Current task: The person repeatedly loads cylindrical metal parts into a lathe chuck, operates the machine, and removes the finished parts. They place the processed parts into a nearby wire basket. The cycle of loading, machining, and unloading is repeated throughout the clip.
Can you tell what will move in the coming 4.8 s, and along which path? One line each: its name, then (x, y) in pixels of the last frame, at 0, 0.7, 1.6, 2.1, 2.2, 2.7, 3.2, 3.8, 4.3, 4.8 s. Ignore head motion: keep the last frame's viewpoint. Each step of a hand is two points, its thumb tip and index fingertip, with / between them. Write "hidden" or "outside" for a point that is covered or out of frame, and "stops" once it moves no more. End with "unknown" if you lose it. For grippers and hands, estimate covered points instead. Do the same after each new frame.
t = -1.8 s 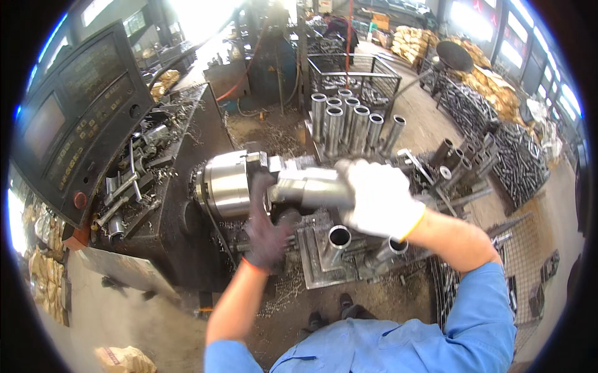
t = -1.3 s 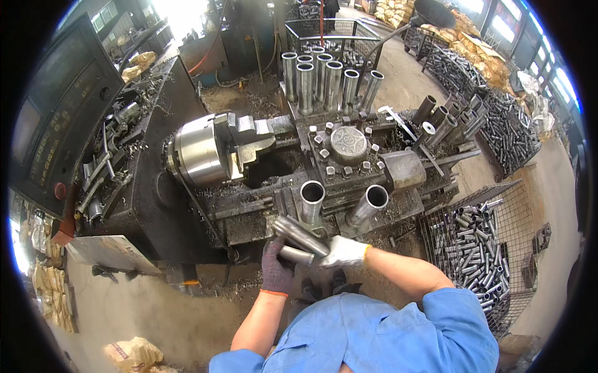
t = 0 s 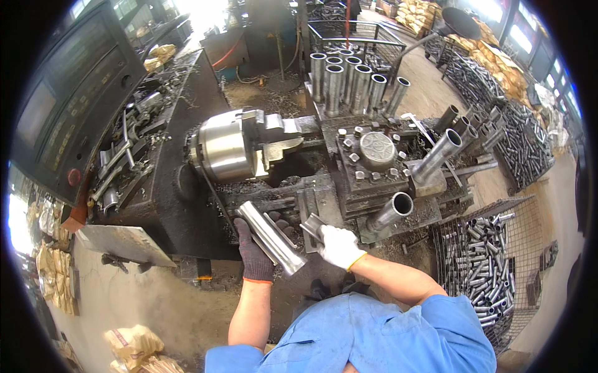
flared steel tube: (436, 157) (436, 157) (436, 157) (436, 157) (436, 157) (436, 157) (423, 130) outside hidden hidden
flared steel tube: (271, 238) (299, 118) (300, 138) (299, 133) (299, 133) (299, 133) (299, 133) hidden hidden hidden
steel half sleeve: (314, 227) (304, 117) hidden hidden hidden hidden hidden hidden hidden hidden
left hand: (231, 222)/(266, 214) (249, 196)/(249, 180) (192, 293)/(206, 296) (180, 281)/(167, 282) (155, 253)/(134, 247) (122, 162)/(99, 147) (320, 326)/(313, 322) outside outside outside
right hand: (316, 244)/(323, 234) (328, 120)/(317, 99) (319, 146)/(318, 137) (362, 128)/(348, 97) (407, 155)/(402, 126) (456, 215)/(457, 201) (418, 142)/(424, 124) outside outside unknown

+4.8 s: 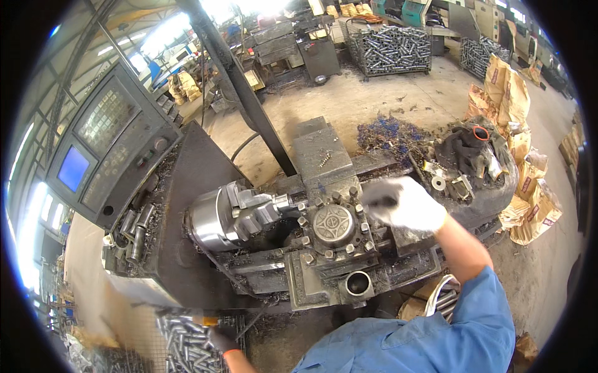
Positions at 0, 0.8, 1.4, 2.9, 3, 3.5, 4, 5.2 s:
flared steel tube: (357, 287) (357, 287) (357, 287) (371, 275) (361, 276) (272, 294) (265, 233) (275, 203)
flared steel tube: (273, 204) (267, 204) (298, 198) hidden hidden hidden hidden hidden
steel half sleeve: hidden hidden hidden (312, 284) (312, 284) (303, 277) (274, 234) hidden
steel half sleeve: hidden hidden hidden (292, 309) (295, 313) (266, 299) hidden hidden
left hand: (214, 321)/(218, 320) (234, 222)/(206, 206) (241, 219)/(213, 204) (280, 289)/(298, 291) (284, 293)/(303, 294) (259, 276)/(275, 274) (302, 258)/(300, 246) (212, 326)/(217, 324)
right hand: (369, 217)/(360, 201) (292, 212)/(298, 198) (328, 200)/(322, 184) (380, 295)/(396, 271) (349, 292)/(362, 275) (301, 288)/(312, 273) (281, 265)/(275, 213) (298, 205)/(283, 181)

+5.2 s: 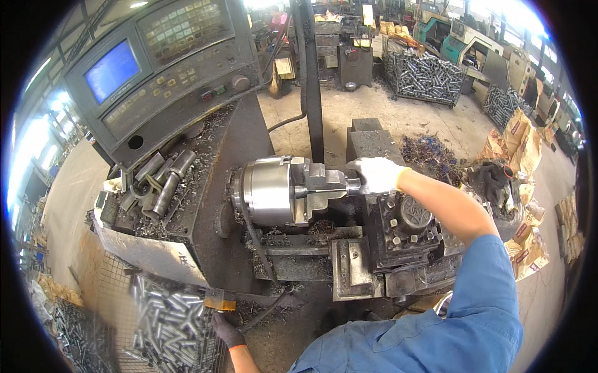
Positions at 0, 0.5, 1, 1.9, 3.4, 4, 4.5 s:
left hand: (215, 311)/(220, 308) (226, 188)/(205, 161) (272, 222)/(263, 204) outside unknown
right hand: (363, 192)/(350, 166) (388, 294)/(384, 281) (378, 306)/(371, 297) outside unknown

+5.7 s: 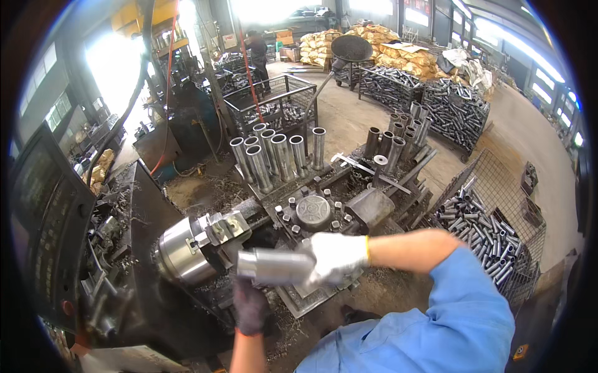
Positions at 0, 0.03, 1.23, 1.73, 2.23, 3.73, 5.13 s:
flared steel tube: (278, 266) (282, 281) (323, 287) (342, 261) (342, 261) (342, 261) (337, 290)
flared steel tube: (351, 256) (351, 256) (349, 263) (281, 323) (270, 288) (244, 222) (244, 222)
steel half sleeve: (283, 266) (287, 281) hidden (299, 282) (274, 281) hidden hidden
steel half sleeve: hidden hidden hidden (274, 328) (264, 290) hidden hidden
left hand: (255, 274)/(234, 245) (263, 282)/(246, 256) (323, 295)/(299, 281) (238, 316)/(270, 302) (230, 294)/(240, 268) outside outside
right hand: (308, 286)/(304, 267) (306, 294)/(303, 281) (344, 283)/(337, 256) (311, 304)/(311, 289) (274, 310)/(274, 285) (264, 205)/(248, 186) (344, 295)/(327, 288)

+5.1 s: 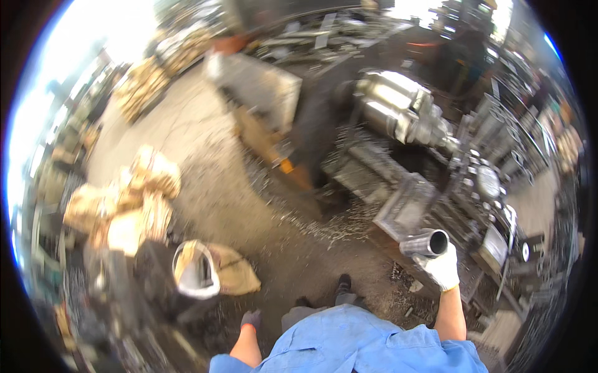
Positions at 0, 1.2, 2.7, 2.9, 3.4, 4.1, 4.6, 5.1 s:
flared steel tube: (423, 244) outside outside stops
left hand: (262, 313)/(261, 312) outside unknown
right hand: (412, 257)/(416, 237) outside outside outside outside outside unknown

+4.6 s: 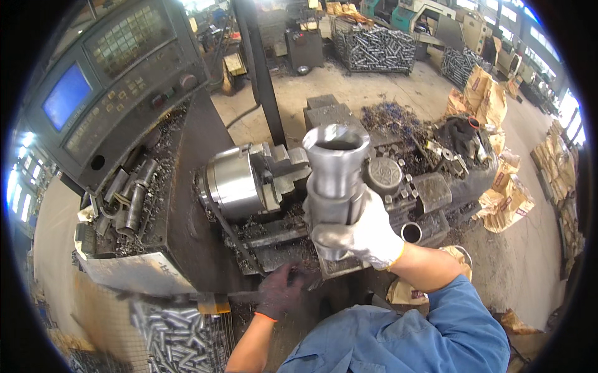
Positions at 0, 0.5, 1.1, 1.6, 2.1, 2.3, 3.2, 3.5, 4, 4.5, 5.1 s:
flared steel tube: (335, 186) (315, 263) hidden hidden hidden hidden hidden hidden hidden hidden hidden
flared steel tube: (408, 235) (408, 235) (408, 235) (304, 274) (303, 174) (320, 148) (295, 169) (296, 167) (296, 167) hidden hidden
steel half sleeve: (335, 205) (339, 232) (342, 251) (338, 248) (321, 180) hidden hidden hidden hidden hidden hidden
steel half sleeve: hidden hidden (318, 276) (297, 282) (312, 198) hidden hidden hidden hidden hidden hidden
left hand: (302, 278)/(294, 259) (314, 250)/(311, 244) (305, 254)/(324, 258) (297, 259)/(310, 261) (261, 157)/(269, 141) (281, 134)/(263, 122) (214, 322)/(218, 317) (205, 290)/(178, 286) (178, 121)/(149, 101) outside outside
right hand: (317, 235)/(316, 189) (322, 291)/(328, 287) (423, 266)/(433, 249) (338, 263)/(345, 245) (326, 209)/(322, 166) (352, 149)/(339, 131) (320, 167)/(301, 142) (376, 214)/(366, 194) (373, 260)/(358, 245) (302, 355)/(293, 354) outside

